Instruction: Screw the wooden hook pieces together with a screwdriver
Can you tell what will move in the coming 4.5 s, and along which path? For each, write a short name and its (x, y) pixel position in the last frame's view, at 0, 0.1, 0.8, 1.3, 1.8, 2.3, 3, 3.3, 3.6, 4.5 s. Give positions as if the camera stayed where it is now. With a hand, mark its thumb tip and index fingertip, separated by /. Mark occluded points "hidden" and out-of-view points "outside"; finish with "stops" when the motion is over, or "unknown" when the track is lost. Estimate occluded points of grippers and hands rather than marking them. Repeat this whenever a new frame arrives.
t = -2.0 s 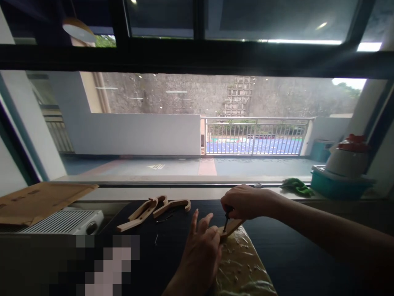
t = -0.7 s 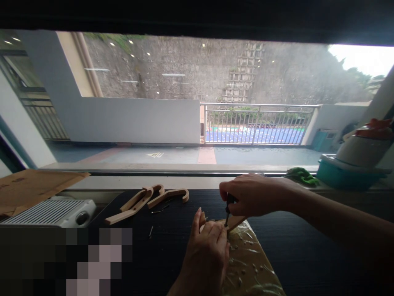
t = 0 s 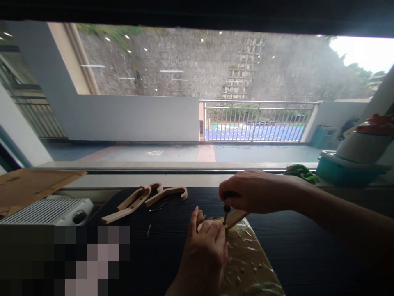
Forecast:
right hand: (229, 202)/(230, 207) (229, 200)/(230, 207) (226, 198)/(228, 204) (228, 198)/(230, 206) (229, 197)/(227, 202) (224, 198)/(224, 199) (224, 196)/(227, 200) (223, 195)/(226, 202) (222, 196)/(227, 199) (228, 197)/(230, 202)

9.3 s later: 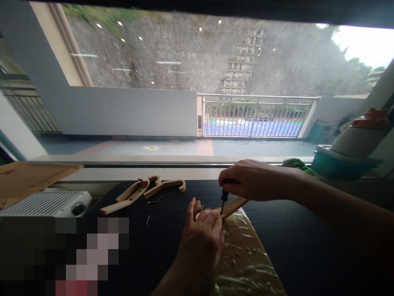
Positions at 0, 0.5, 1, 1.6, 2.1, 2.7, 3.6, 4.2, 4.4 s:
right hand: (226, 187)/(227, 193) (219, 186)/(221, 189) (221, 184)/(226, 190) (221, 184)/(227, 191) (223, 184)/(228, 191) (227, 185)/(228, 192) (221, 186)/(223, 190) stops

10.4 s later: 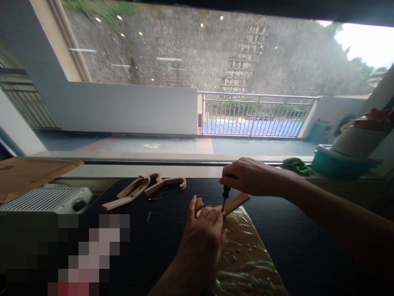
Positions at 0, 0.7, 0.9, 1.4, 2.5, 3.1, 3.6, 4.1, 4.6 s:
right hand: (220, 181)/(229, 188) (218, 181)/(228, 186) (221, 183)/(229, 188) (221, 179)/(234, 187) (227, 184)/(229, 191) (227, 186)/(226, 189) (222, 181)/(230, 187) (223, 185)/(227, 190) (226, 187)/(228, 194)

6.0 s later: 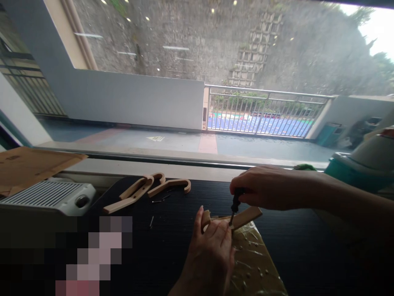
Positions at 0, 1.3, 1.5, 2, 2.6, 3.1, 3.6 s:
black-handled screwdriver: (235, 204) (233, 251) (231, 248) (234, 248) (239, 248) (236, 246) (233, 254)
wooden hook piece: (232, 223) (222, 259) (224, 253) stops
left hand: (237, 246)/(238, 231) (214, 264)/(221, 262) (218, 264)/(219, 271) (219, 261)/(223, 270) (219, 262)/(224, 271) (220, 261)/(225, 267) (230, 278)/(236, 269)
right hand: (243, 198)/(239, 203) (249, 246)/(250, 255) (242, 242)/(245, 250) (249, 238)/(245, 248) (249, 243)/(247, 247) (245, 239)/(251, 248) (248, 246)/(244, 252)

